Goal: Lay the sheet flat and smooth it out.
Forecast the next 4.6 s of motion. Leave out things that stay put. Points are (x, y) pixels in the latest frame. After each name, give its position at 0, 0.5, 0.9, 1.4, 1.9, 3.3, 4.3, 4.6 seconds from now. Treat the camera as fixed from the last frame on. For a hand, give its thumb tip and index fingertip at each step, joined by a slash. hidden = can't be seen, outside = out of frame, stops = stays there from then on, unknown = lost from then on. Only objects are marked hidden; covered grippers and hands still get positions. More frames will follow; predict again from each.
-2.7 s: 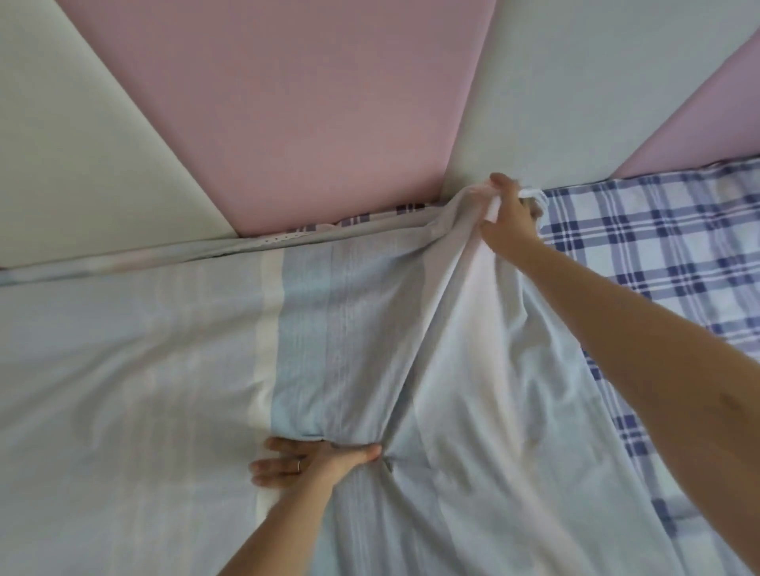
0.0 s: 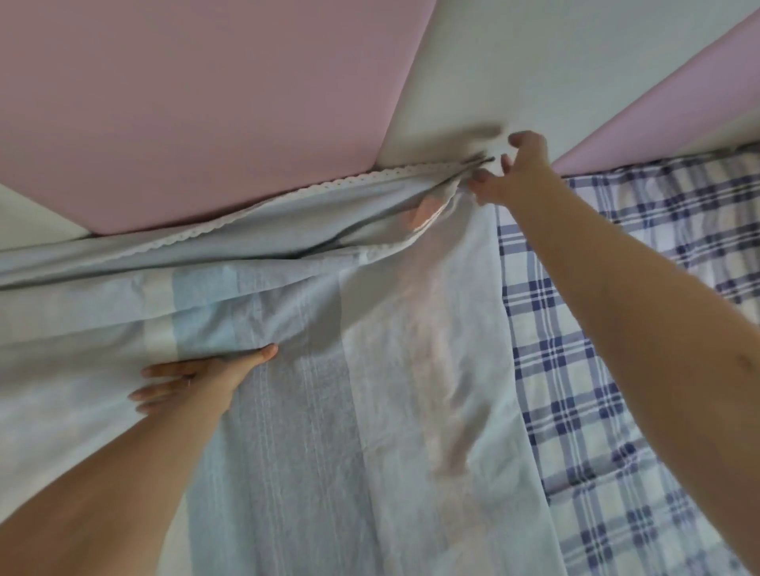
pale gray-blue striped sheet: hidden (260, 410) (282, 442) (216, 515) outside outside outside outside

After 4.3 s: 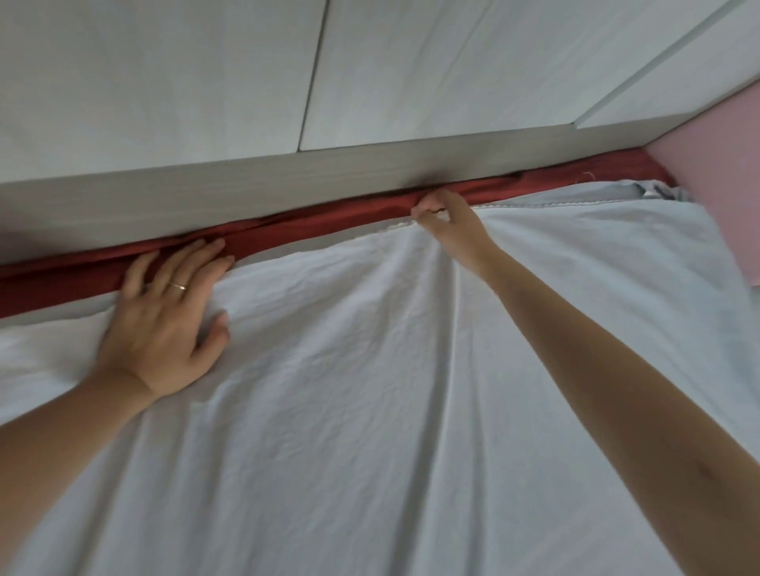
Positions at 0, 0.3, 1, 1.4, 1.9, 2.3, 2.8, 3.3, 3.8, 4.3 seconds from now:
pale gray-blue striped sheet: (380, 416) (349, 417) (307, 435) (253, 417) (266, 456) (382, 500) (636, 424) (555, 364) (564, 357) (571, 335)
left hand: (223, 314)/(223, 262) (222, 316)/(223, 260) (211, 294)/(214, 283) (202, 259)/(198, 262) (191, 272)/(194, 270) (212, 287)/(207, 265) (511, 273)/(481, 237) (502, 266)/(471, 234) stops
right hand: (413, 212)/(414, 211) (360, 231)/(371, 228) (306, 247)/(322, 258) (313, 214)/(321, 245) (309, 219)/(338, 249) (417, 410)/(449, 362) (553, 349)/(580, 327) (604, 206)/(611, 190) (625, 202)/(616, 201) (608, 184)/(615, 171)

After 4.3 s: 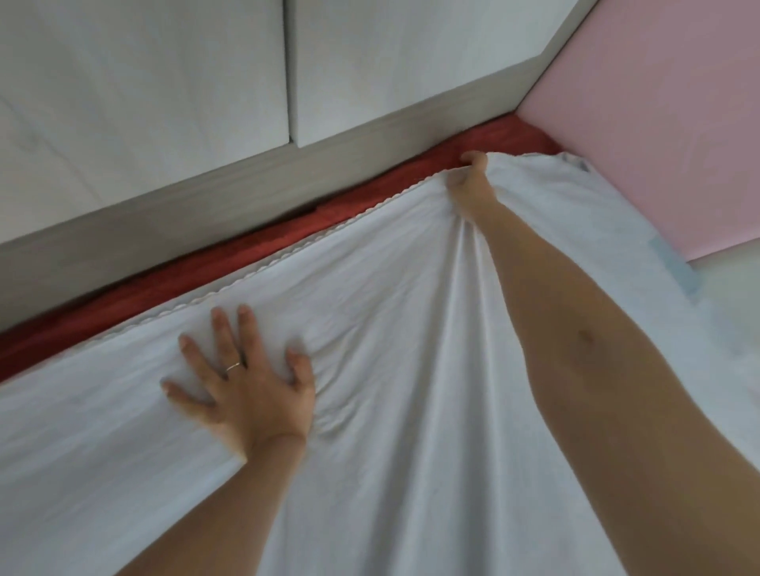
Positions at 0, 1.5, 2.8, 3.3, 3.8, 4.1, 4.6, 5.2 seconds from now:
pale gray-blue striped sheet: (427, 404) (481, 502) (434, 466) (443, 467) (357, 543) outside outside outside
left hand: (289, 347)/(239, 313) (289, 353)/(236, 316) (328, 239)/(316, 228) (334, 227)/(323, 215) (262, 556)/(304, 509) outside outside outside
right hand: (458, 178)/(468, 157) (315, 497)/(368, 444) (333, 491)/(380, 441) (333, 492)/(379, 441) (332, 490)/(379, 438) (321, 498)/(371, 448) (313, 511)/(360, 469) outside

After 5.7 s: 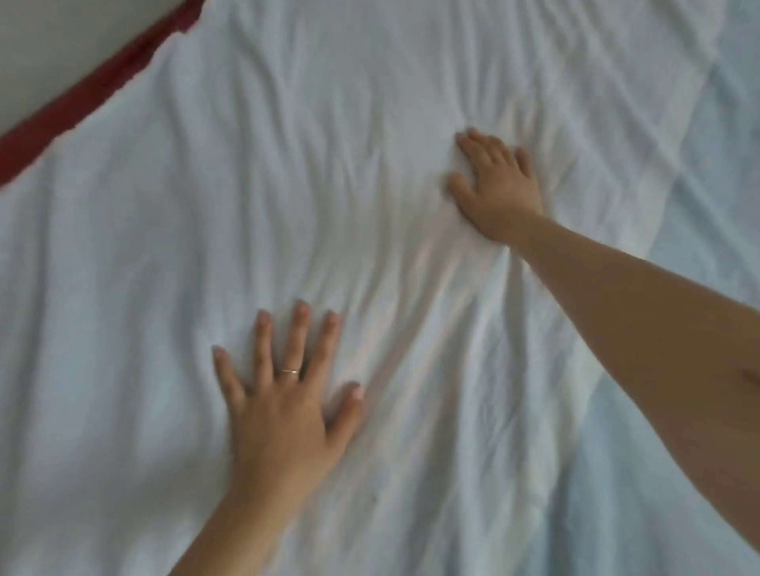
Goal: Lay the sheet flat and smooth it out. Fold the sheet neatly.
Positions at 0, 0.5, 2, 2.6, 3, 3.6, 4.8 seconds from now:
pale gray-blue striped sheet: (404, 261) (549, 478) hidden hidden hidden hidden hidden
left hand: (350, 393)/(329, 323) (384, 553)/(347, 472) unknown
right hand: (446, 170)/(461, 130) outside unknown

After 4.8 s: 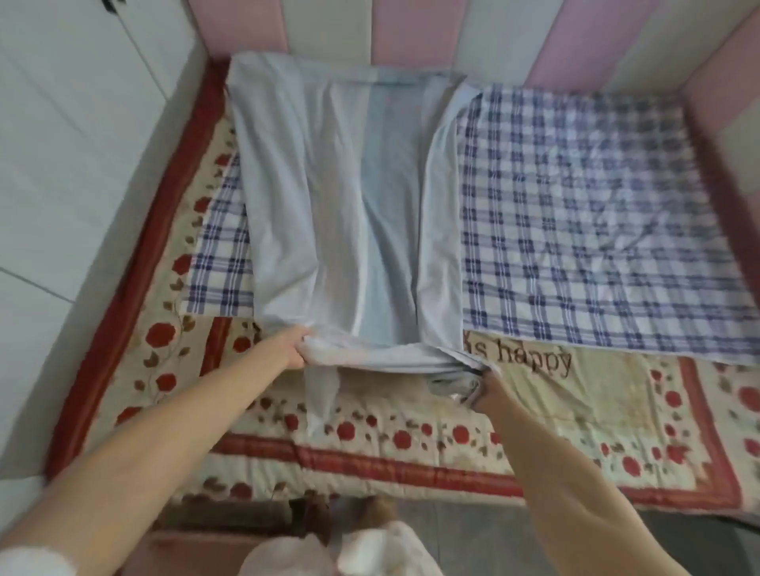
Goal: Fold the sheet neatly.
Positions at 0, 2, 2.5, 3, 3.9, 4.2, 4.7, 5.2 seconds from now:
pale gray-blue striped sheet: (354, 208) (297, 379) (348, 324) outside outside (359, 187) (343, 240) (357, 260)
left hand: (316, 335)/(317, 336) (213, 530)/(199, 504) (325, 555)/(298, 517) outside outside (311, 237)/(289, 241) (294, 391)/(271, 380) (282, 421)/(271, 429)
right hand: (476, 356)/(472, 369) (438, 574)/(468, 553) outside outside outside (576, 258)/(597, 248) (504, 395)/(511, 386) (508, 458)/(526, 439)

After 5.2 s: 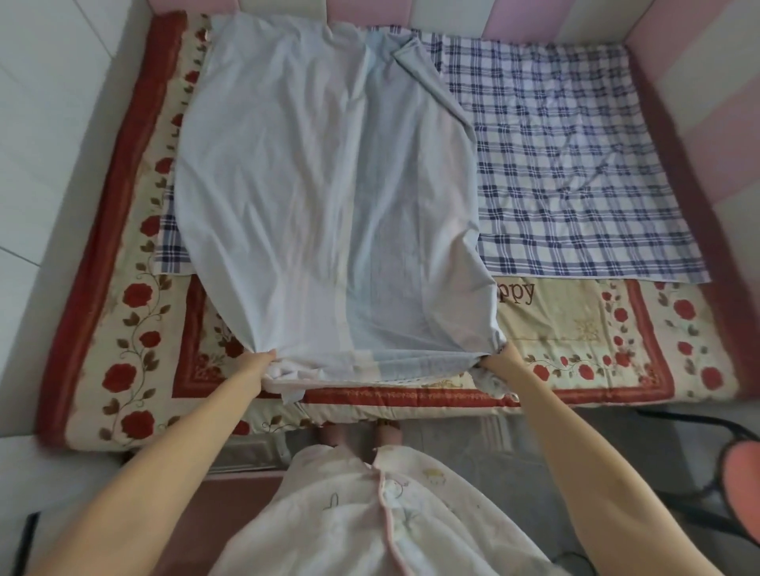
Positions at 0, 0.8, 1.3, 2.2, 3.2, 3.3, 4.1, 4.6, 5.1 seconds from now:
pale gray-blue striped sheet: (332, 196) (357, 246) (365, 273) (304, 249) (296, 274) (303, 275) (293, 289) (252, 309) (212, 322)
left hand: (274, 351)/(264, 362) (275, 427)/(247, 426) (322, 433)/(307, 408) (210, 415)/(200, 414) (250, 376)/(250, 384) (246, 381)/(257, 389) (266, 384)/(267, 383) (186, 421)/(185, 413) (157, 418)/(146, 424)
right hand: (480, 361)/(495, 347) (511, 406)/(517, 368) (553, 471)/(548, 455) (285, 400)/(285, 385) (274, 352)/(262, 325) (278, 350)/(264, 327) (277, 359)/(271, 332) (255, 356)/(253, 334) (156, 333)/(145, 329)

